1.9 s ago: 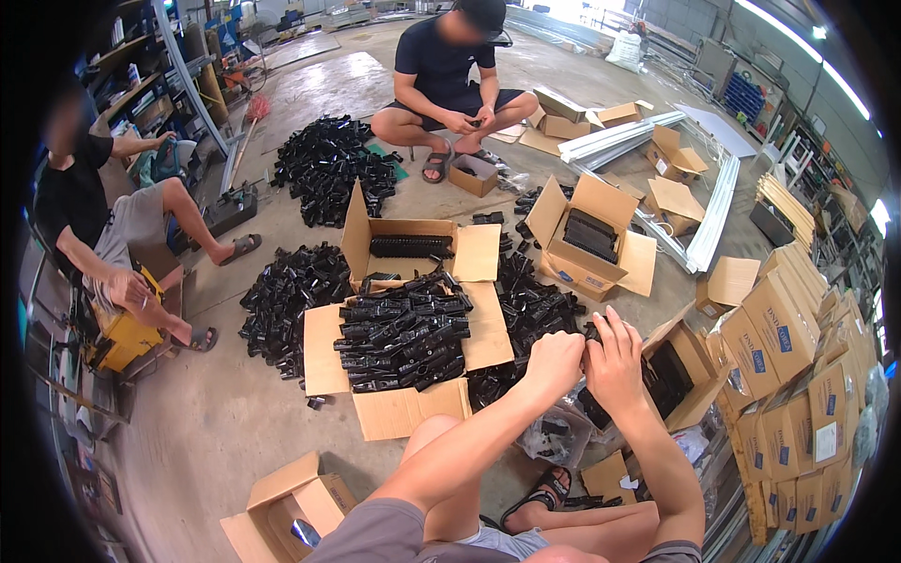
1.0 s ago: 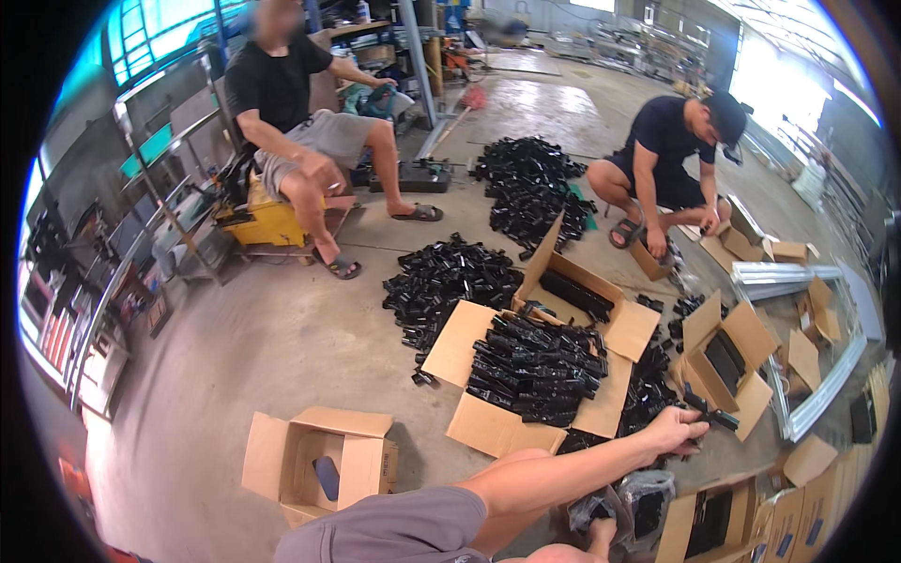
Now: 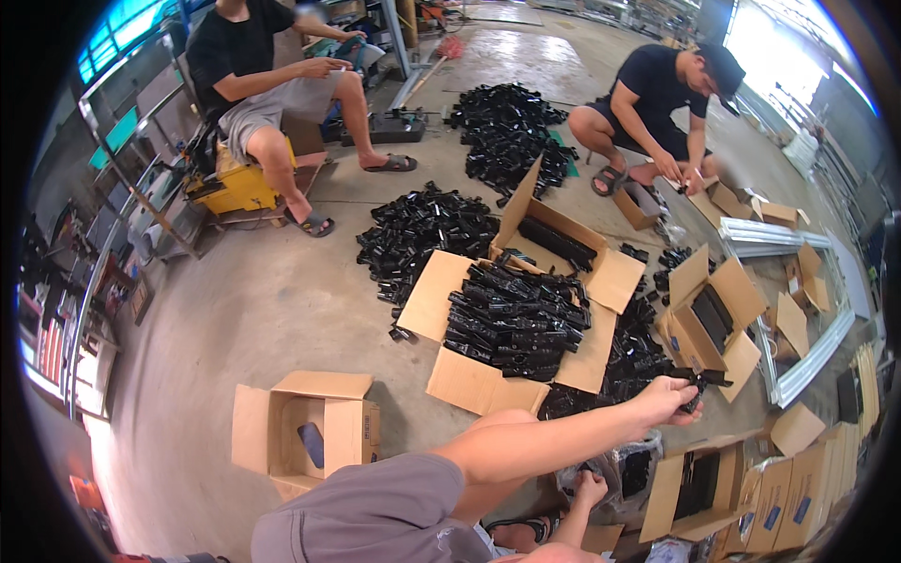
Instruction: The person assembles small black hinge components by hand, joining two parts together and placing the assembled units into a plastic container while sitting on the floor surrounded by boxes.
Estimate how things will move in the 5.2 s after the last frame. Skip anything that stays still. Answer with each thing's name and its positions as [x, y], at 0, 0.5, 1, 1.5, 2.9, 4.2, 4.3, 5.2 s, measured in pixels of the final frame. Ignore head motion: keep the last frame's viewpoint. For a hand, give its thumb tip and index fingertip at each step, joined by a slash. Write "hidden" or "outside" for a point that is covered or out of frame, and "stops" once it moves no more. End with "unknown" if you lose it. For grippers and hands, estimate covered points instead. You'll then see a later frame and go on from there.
black tubular hinge assembly: [697, 381] [691, 388] [698, 386] [699, 390] [698, 388] [707, 402] stops
left hand: [697, 388]/[700, 400] [691, 389]/[695, 398] [691, 398]/[697, 395] [693, 402]/[686, 382] [690, 403]/[686, 379] [696, 416]/[696, 388] stops
right hand: [586, 474]/[588, 475] [700, 422]/[705, 413] [703, 406]/[706, 400] [704, 406]/[707, 400] [701, 406]/[705, 400] [706, 421]/[705, 412] stops

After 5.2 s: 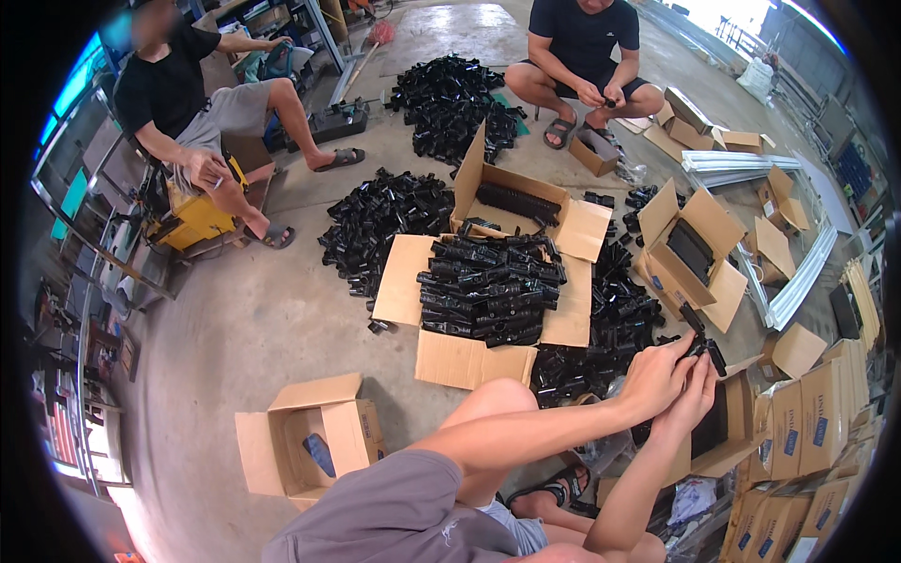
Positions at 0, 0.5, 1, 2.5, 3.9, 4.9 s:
black tubular hinge assembly: [703, 341] [702, 342] [707, 349] [724, 378] [684, 356] [677, 345]
left hand: [691, 357]/[690, 330] [690, 360]/[691, 331] [691, 365]/[695, 333] [717, 375]/[723, 375] [693, 357]/[697, 338] [663, 327]/[669, 351]
right hand: [704, 361]/[700, 350] [707, 364]/[704, 352] [707, 367]/[702, 357] [746, 395]/[749, 385] [623, 418]/[633, 409] [674, 362]/[674, 353]

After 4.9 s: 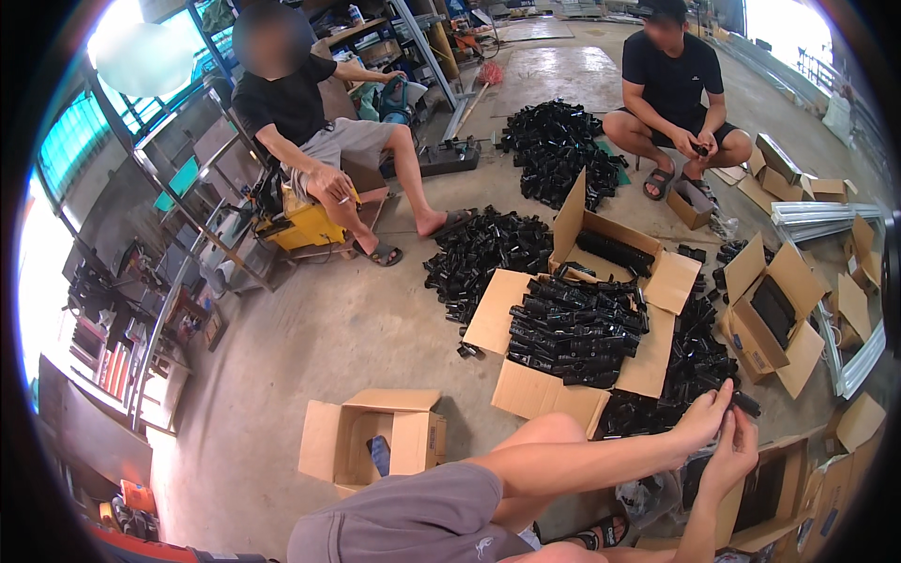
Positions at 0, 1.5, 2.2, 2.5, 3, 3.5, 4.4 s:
black tubular hinge assembly: [738, 400] [755, 410] [752, 400] [742, 373] [741, 388] [737, 394] [729, 417]
left hand: [727, 379]/[731, 406] [756, 419]/[761, 404] [756, 386]/[761, 378] [748, 378]/[753, 358] [746, 400]/[744, 386] [740, 412]/[740, 394] [741, 409]/[741, 394]
right hand: [732, 417]/[734, 408] [769, 437]/[765, 424] [755, 444]/[761, 424] [769, 431]/[768, 416] [742, 504]/[742, 510] [729, 509]/[727, 516] outside

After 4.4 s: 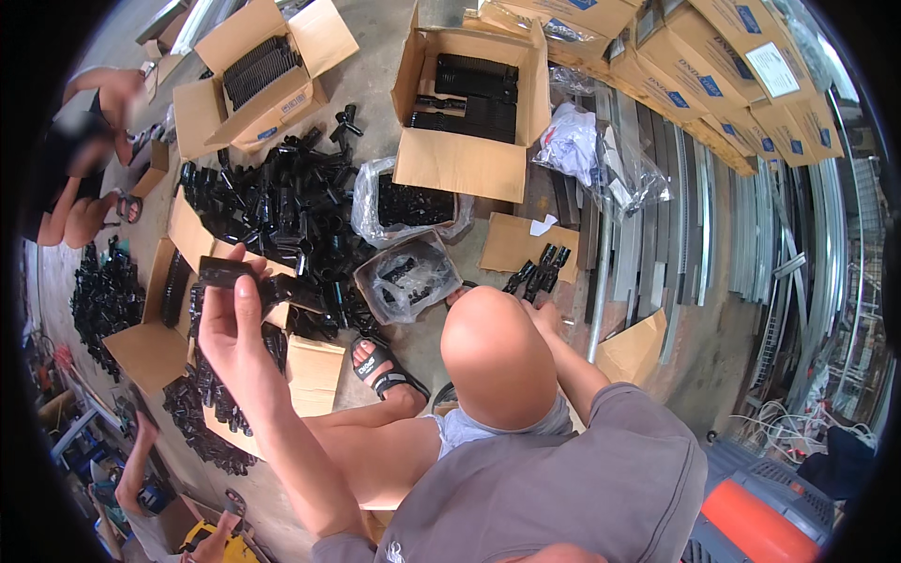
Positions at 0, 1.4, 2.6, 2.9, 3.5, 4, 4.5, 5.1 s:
black tubular hinge assembly: [260, 283] [303, 292] [351, 312] [364, 306] [372, 309] [372, 315] [395, 302] [293, 284]
short black hinge arm: [542, 286] [559, 153] hidden hidden hidden hidden hidden hidden
left hand: [242, 276]/[238, 250] [278, 282]/[287, 251] [386, 319]/[367, 311] [396, 312]/[374, 306] [405, 317]/[385, 294] [408, 318]/[387, 295] [427, 322]/[401, 298] [322, 309]/[302, 305]
right hand: [525, 298]/[538, 309] [557, 198]/[554, 184] [375, 313]/[339, 283] [383, 308]/[362, 256] [384, 303]/[366, 278] [386, 301]/[371, 281] [408, 306]/[393, 291] [448, 174]/[432, 150]

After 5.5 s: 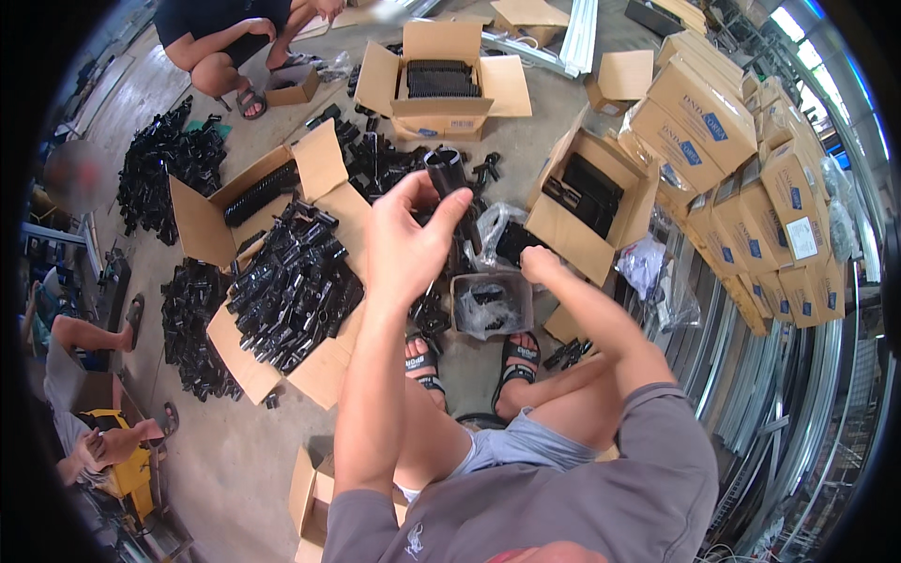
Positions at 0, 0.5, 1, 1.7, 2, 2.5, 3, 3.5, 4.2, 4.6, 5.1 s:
black tubular hinge assembly: [452, 190] [512, 252] [511, 237] [531, 249] [537, 259] [535, 242] [552, 251] [549, 253] [533, 268] [533, 263] [447, 204]
small black insert: hidden hidden hidden [558, 236] [554, 254] hidden hidden hidden hidden hidden hidden
left hand: [472, 193]/[457, 198] [518, 260]/[512, 246] [518, 245]/[509, 242] [536, 259]/[528, 251] [541, 266]/[543, 239] [549, 262]/[543, 249] [548, 266]/[539, 236] [553, 259]/[545, 244] [540, 255]/[540, 264] [533, 247]/[530, 251] [433, 183]/[441, 191]
right hand: [531, 269]/[531, 267] [520, 266]/[520, 264] [512, 253]/[510, 252] [572, 247]/[563, 235] [565, 257]/[561, 248] [558, 257]/[560, 249] [555, 253]/[567, 236] [557, 250]/[557, 238] [554, 247]/[549, 234] [548, 252]/[551, 224] [528, 273]/[525, 269]

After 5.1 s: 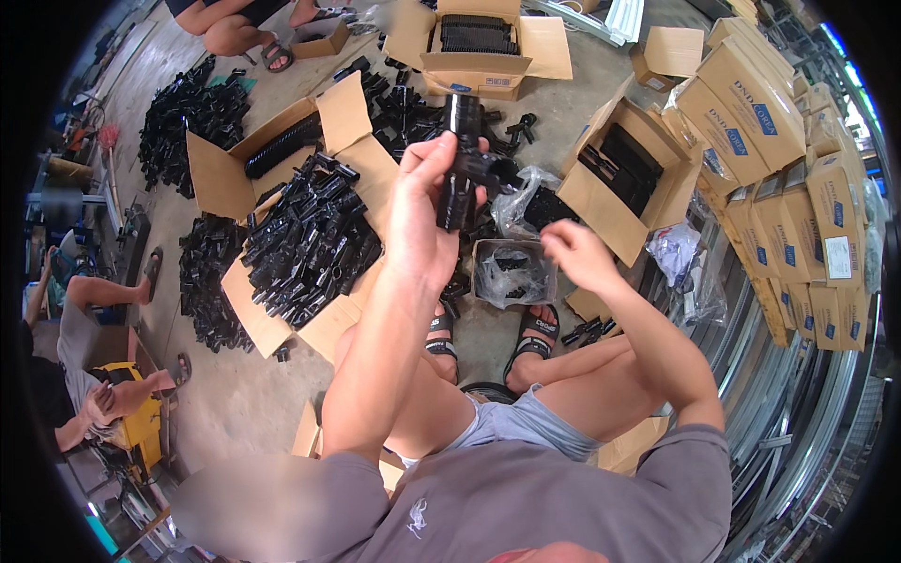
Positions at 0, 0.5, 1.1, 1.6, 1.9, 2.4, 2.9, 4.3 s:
black tubular hinge assembly: [463, 162] [505, 173] [500, 176] [527, 177] [549, 187] [556, 199] [555, 187] [551, 190]
left hand: [448, 137]/[457, 147] [493, 143]/[496, 147] [493, 149]/[494, 154] [515, 165]/[509, 160] [547, 191]/[529, 178] [557, 202]/[541, 184] [546, 200]/[535, 186] [545, 203]/[529, 189]
right hand: [551, 241]/[548, 237] [504, 268]/[506, 251] [492, 264]/[494, 257] [595, 182]/[589, 165] [577, 204]/[575, 189] [581, 210]/[580, 200] [575, 214]/[575, 197] [577, 201]/[578, 193]

